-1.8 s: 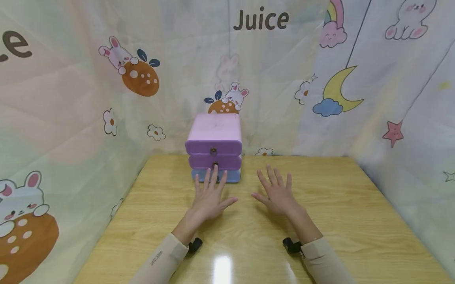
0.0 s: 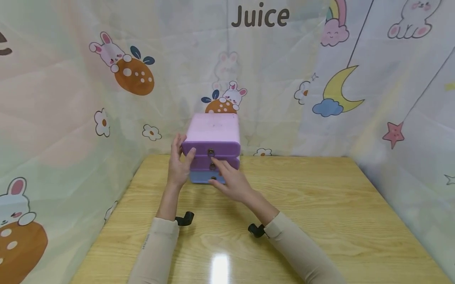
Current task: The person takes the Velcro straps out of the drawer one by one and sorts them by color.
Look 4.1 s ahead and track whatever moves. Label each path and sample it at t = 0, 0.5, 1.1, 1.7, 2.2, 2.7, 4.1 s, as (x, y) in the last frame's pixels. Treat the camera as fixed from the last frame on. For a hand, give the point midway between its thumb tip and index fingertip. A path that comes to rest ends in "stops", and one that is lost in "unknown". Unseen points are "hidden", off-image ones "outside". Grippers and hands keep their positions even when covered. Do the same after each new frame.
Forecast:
purple top drawer with metal ring pull: (211, 149) (211, 149) (211, 157) (209, 160) (210, 164) (208, 168) (208, 170)
right hand: (212, 171) (210, 168) (211, 168) (210, 174) (210, 179) (206, 185) (214, 159)

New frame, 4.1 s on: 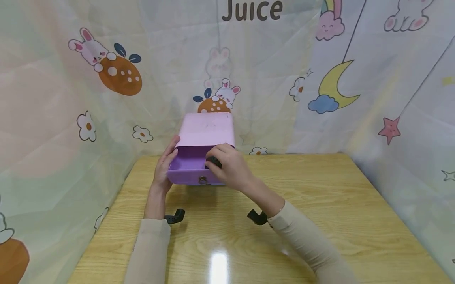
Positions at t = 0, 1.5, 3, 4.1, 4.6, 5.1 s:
small black Velcro strap roll: (214, 161) (214, 159) (250, 152) (250, 172) (252, 175) (251, 176)
right hand: (207, 161) (216, 167) (250, 158) (250, 175) stops

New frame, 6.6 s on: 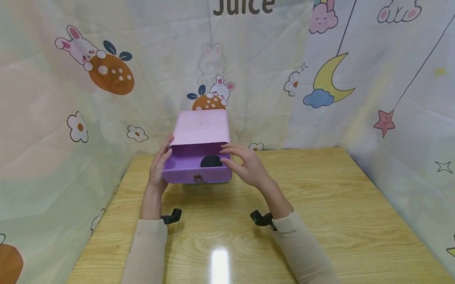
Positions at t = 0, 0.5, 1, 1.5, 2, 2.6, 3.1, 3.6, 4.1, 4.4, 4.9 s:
large black Velcro strap roll: (211, 162) (210, 162) (210, 162) (211, 162) (211, 161) (211, 153) (226, 148) (240, 151) (244, 158) (246, 166) (249, 181)
right hand: (222, 158) (215, 161) (214, 166) (213, 167) (213, 167) (217, 158) (231, 156) (244, 158) (246, 164) (249, 172) (252, 187)

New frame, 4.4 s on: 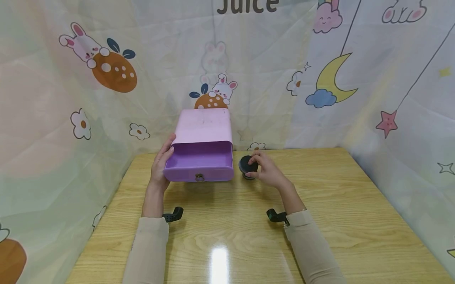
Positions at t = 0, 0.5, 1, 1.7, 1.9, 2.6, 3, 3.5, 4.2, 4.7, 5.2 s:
large black Velcro strap roll: (248, 165) (251, 180) (252, 186) (251, 182) stops
right hand: (250, 171) (253, 186) (255, 191) (253, 187) (253, 185) (247, 161) (244, 150) (220, 165) (199, 190) (200, 191) (200, 186)

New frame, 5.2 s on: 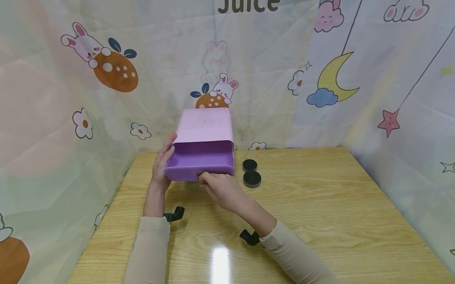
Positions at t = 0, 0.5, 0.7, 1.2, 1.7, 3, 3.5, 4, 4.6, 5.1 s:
purple top drawer with metal ring pull: (200, 169) (200, 166) (200, 164) (202, 158) (203, 151) (205, 146) stops
right hand: (201, 185) (199, 182) (200, 180) (201, 172) (203, 164) (202, 160) (204, 163) (205, 174) stops

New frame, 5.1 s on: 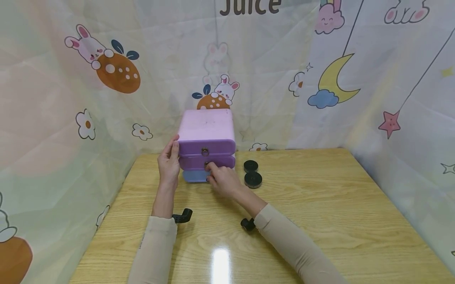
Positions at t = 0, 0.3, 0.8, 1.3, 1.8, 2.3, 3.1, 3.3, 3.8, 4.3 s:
purple middle drawer with metal ring pull: (207, 162) (207, 166) (206, 171) (206, 176) (206, 180) (205, 184) stops
right hand: (208, 174) (208, 176) (206, 182) (208, 190) (208, 195) (204, 201) (211, 178) (215, 178) (220, 180) (219, 179)

